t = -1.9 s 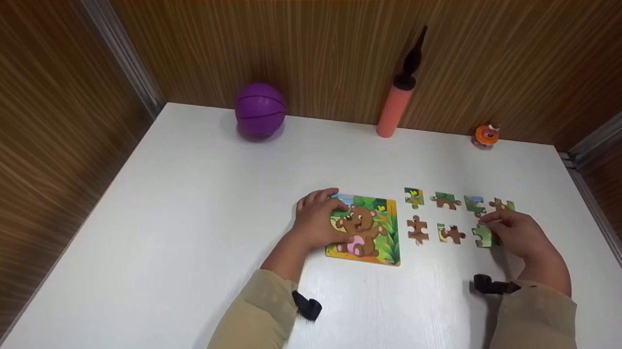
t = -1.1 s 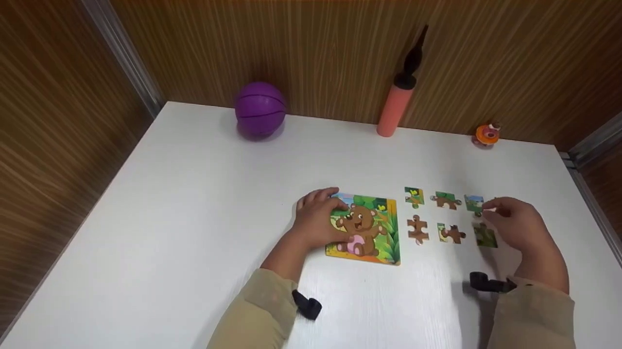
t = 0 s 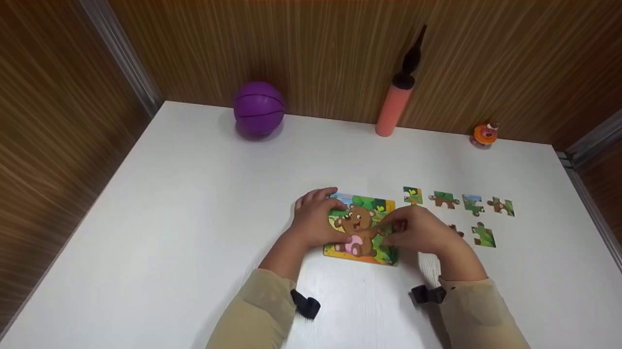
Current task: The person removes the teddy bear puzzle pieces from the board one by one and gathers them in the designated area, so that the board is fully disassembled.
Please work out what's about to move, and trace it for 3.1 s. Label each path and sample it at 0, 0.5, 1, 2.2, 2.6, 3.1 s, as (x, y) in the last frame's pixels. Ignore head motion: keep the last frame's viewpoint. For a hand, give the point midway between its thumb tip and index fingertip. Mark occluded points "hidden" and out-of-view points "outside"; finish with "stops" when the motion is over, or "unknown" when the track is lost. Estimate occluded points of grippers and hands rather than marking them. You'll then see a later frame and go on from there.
pink and brown bear belly puzzle piece: (362, 244) (362, 244) (362, 244) (364, 247) (366, 243) (384, 230)
right hand: (386, 233) (376, 243) (373, 247) (381, 246) (381, 240) (397, 226)

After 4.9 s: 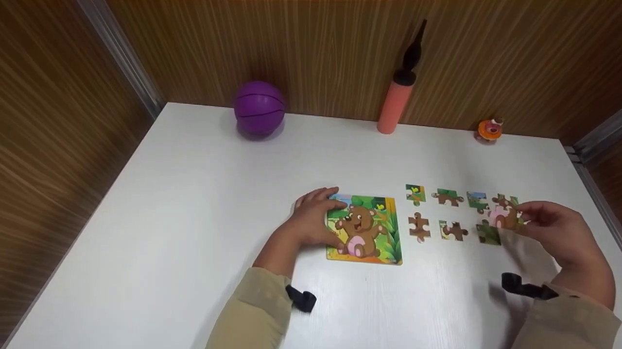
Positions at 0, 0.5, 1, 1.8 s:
pink and brown bear belly puzzle piece: (503, 216) (517, 234) (524, 239) hidden
right hand: (514, 219) (533, 233) (537, 235) (499, 207)

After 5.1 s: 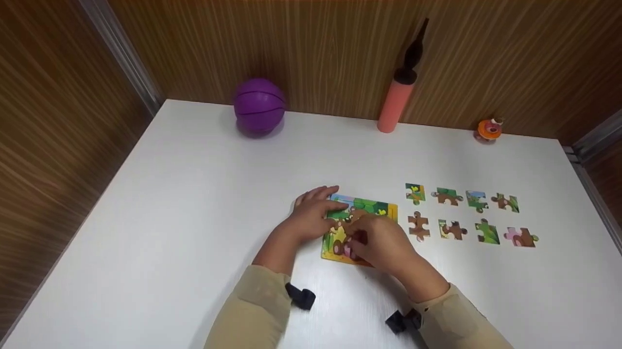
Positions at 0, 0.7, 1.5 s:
yellow bear foot corner puzzle piece: (340, 243) (365, 234) (407, 244)
right hand: (353, 237) (379, 228) (421, 240)

